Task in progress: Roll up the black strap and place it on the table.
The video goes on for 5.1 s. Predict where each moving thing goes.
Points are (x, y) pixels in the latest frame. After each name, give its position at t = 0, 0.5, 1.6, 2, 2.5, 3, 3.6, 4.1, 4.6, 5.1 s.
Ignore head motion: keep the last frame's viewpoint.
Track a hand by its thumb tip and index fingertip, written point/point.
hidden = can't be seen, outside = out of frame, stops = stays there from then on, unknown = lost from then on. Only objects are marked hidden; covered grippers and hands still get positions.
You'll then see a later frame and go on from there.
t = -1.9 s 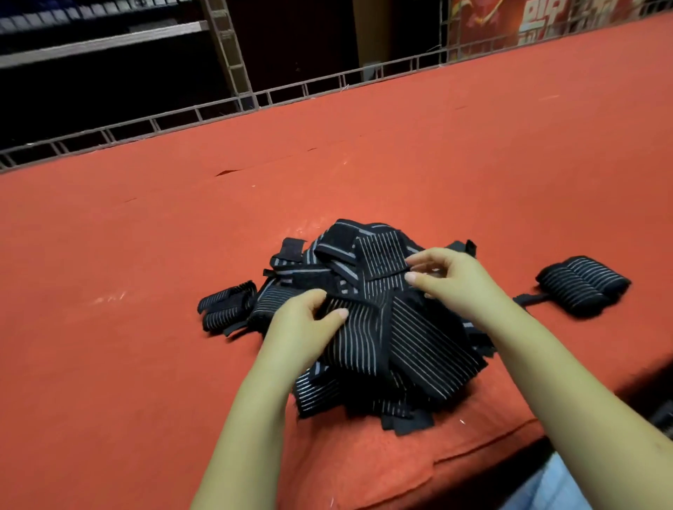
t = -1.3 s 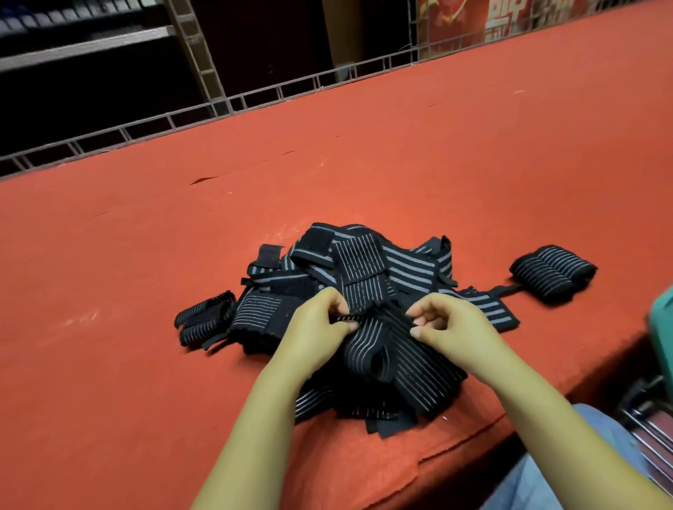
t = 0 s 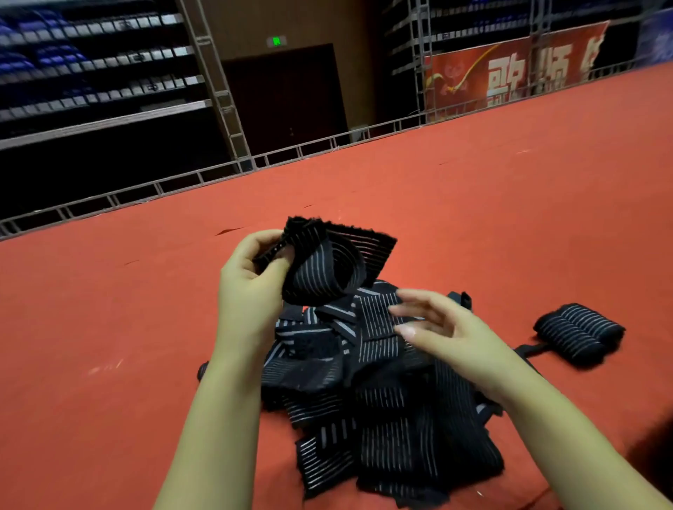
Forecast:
black strap with thin white stripes: (331, 263) (398, 401) (376, 404) (377, 372) (404, 327) (411, 337) (393, 369) (428, 310) (405, 319) (416, 326)
left hand: (286, 248)/(293, 237) (386, 381)/(412, 366) (344, 350)/(340, 338) (310, 359)/(327, 343) (393, 325)/(386, 309) (415, 334)/(417, 328) (386, 323)/(382, 328) (380, 352)/(376, 340) (366, 362)/(384, 356) (396, 325)/(422, 342)
right hand: (399, 329)/(393, 297) (392, 335)/(390, 325) (384, 311)/(383, 279) (403, 269)/(406, 267) (406, 227)/(404, 224) (390, 260)/(388, 259) (405, 339)/(407, 329) (467, 241)/(470, 244) (456, 234)/(437, 231) (438, 242)/(417, 242)

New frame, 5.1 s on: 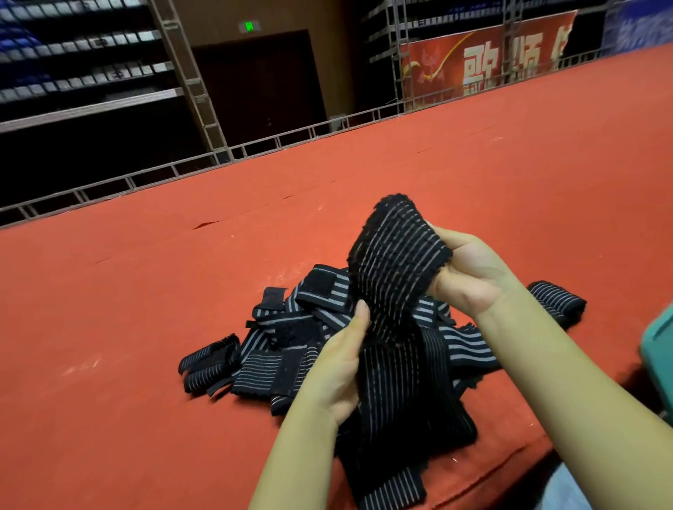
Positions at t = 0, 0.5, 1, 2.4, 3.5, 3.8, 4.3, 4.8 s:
black strap with thin white stripes: (391, 305) (365, 352) (385, 361) (389, 355) (384, 353) (376, 364) (339, 334) (312, 324)
left hand: (371, 305)/(398, 321) (363, 319)/(374, 319) (366, 317)/(381, 343) (356, 312)/(355, 286) (376, 315)/(376, 298) (358, 310)/(369, 309) (297, 268)/(317, 271) (238, 189)/(254, 191)
right hand: (409, 223)/(390, 224) (395, 282)/(389, 263) (388, 326)/(388, 311) (402, 294)/(402, 304) (395, 296)/(406, 299) (391, 300)/(397, 313) (368, 348)/(379, 340) (364, 361)/(366, 360)

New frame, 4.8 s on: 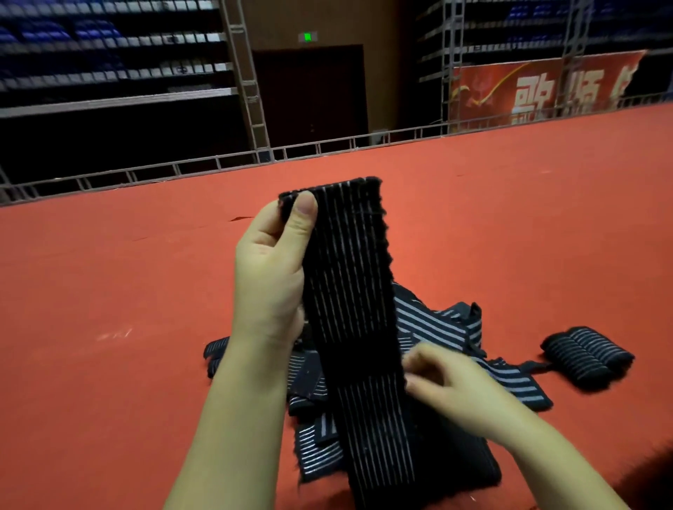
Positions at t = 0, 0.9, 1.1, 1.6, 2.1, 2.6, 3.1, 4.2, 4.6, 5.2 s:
black strap with thin white stripes: (355, 331) (388, 402) (394, 401) (398, 400) (408, 385) (406, 378) (401, 382) (405, 382) stops
left hand: (312, 192)/(321, 196) (372, 312)/(375, 317) (376, 316)/(386, 321) (369, 304)/(397, 313) (374, 316)/(385, 302) (390, 319)/(390, 300) (385, 322)/(404, 329) (386, 334)/(394, 317) (375, 329)/(391, 311) (393, 324)/(386, 276)
right hand: (396, 377)/(399, 377) (396, 314)/(381, 314) (411, 321)/(395, 318) (400, 333)/(386, 329) (406, 322)/(394, 322) (423, 314)/(410, 302) (410, 321)/(401, 310) (415, 334)/(401, 315) (402, 347)/(390, 317) (406, 317)/(388, 316)

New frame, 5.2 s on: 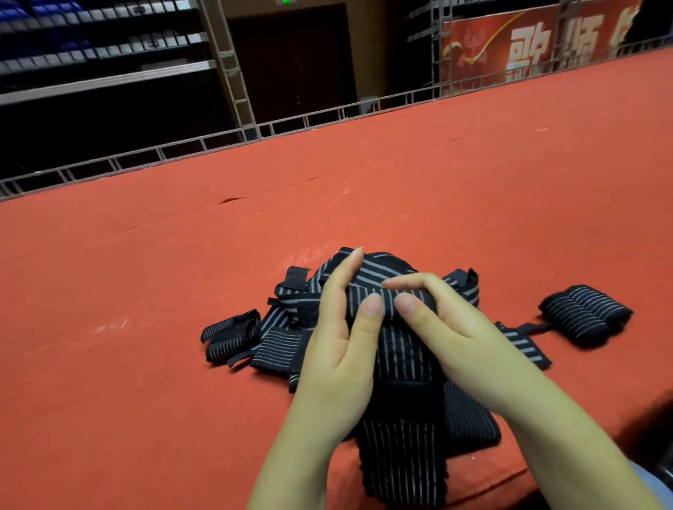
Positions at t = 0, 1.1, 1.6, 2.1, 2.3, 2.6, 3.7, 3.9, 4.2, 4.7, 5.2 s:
black strap with thin white stripes: (402, 358) (397, 353) (400, 355) (397, 348) (392, 353) (395, 347) (395, 346) (399, 325) (396, 336) (382, 345) (393, 335)
left hand: (382, 296)/(373, 246) (365, 290)/(376, 282) (368, 314)/(385, 287) (398, 319)/(367, 261) (376, 294)/(371, 264) (372, 293)/(378, 266) (380, 318)/(366, 271) (387, 312)/(360, 264) (384, 305)/(364, 265) (366, 299)/(366, 287) (381, 305)/(362, 258)
right hand: (395, 288)/(378, 288) (393, 328)/(378, 299) (397, 316)/(378, 303) (398, 311)/(387, 285) (387, 323)/(374, 297) (425, 286)/(380, 272) (399, 315)/(388, 295) (411, 298)/(411, 276) (399, 305)/(402, 285) (405, 322)/(380, 294) (415, 308)/(389, 289)

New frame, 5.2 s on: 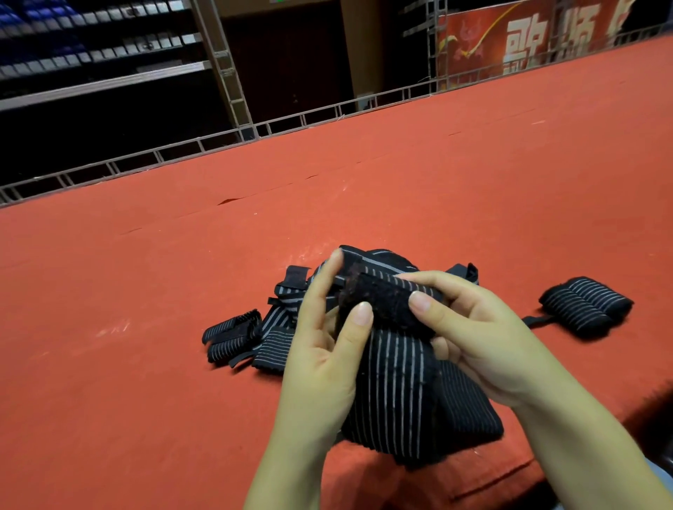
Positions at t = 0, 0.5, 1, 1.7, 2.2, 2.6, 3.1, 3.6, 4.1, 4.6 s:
black strap with thin white stripes: (391, 331) (387, 325) (381, 331) (391, 313) (383, 326) (385, 331) (385, 318) (381, 323) (423, 348) (637, 262)
left hand: (378, 302)/(359, 255) (373, 318)/(354, 269) (366, 307)/(364, 281) (369, 324)/(352, 264) (377, 304)/(362, 279) (359, 327)/(364, 299) (374, 340)/(375, 295) (358, 314)/(362, 292) (408, 364)/(411, 308) (487, 322)/(489, 302)
right hand: (412, 304)/(386, 285) (399, 308)/(385, 276) (410, 309)/(381, 281) (401, 300)/(402, 268) (402, 335)/(390, 301) (400, 294)/(385, 283) (410, 321)/(396, 281) (403, 345)/(376, 317) (431, 358)/(423, 328) (642, 272)/(648, 253)

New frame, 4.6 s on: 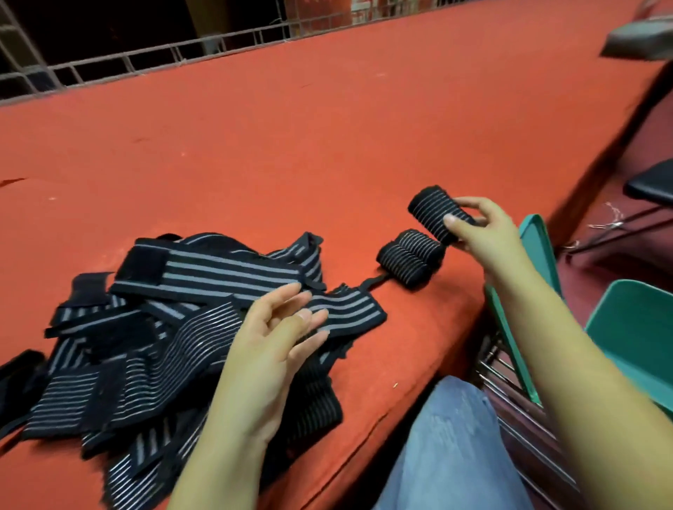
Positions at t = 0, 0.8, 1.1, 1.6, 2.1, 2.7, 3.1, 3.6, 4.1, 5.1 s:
black strap with thin white stripes: (440, 215) (419, 220) (427, 237) stops
black strap with thin white stripes: (147, 379) (147, 379) (147, 379) (244, 321) (214, 307) (245, 276) (274, 306) (247, 331) (271, 360) (278, 351)
left hand: (303, 313)/(304, 289) (299, 296)/(301, 275) (185, 347)/(186, 329) (195, 365)/(188, 337) (68, 335)/(78, 330) (81, 352)/(70, 305) (174, 443)/(179, 395) (75, 373)/(77, 362) (151, 369)/(143, 343) (146, 356)/(145, 364)
right hand: (445, 222)/(448, 203) (401, 218)/(404, 198) (271, 315)/(264, 304) (222, 360)/(215, 323) (193, 375)/(192, 304) (192, 277)/(186, 277) (270, 273)/(276, 254) (228, 321)/(213, 307) (181, 343)/(163, 350) (194, 338)/(193, 328)

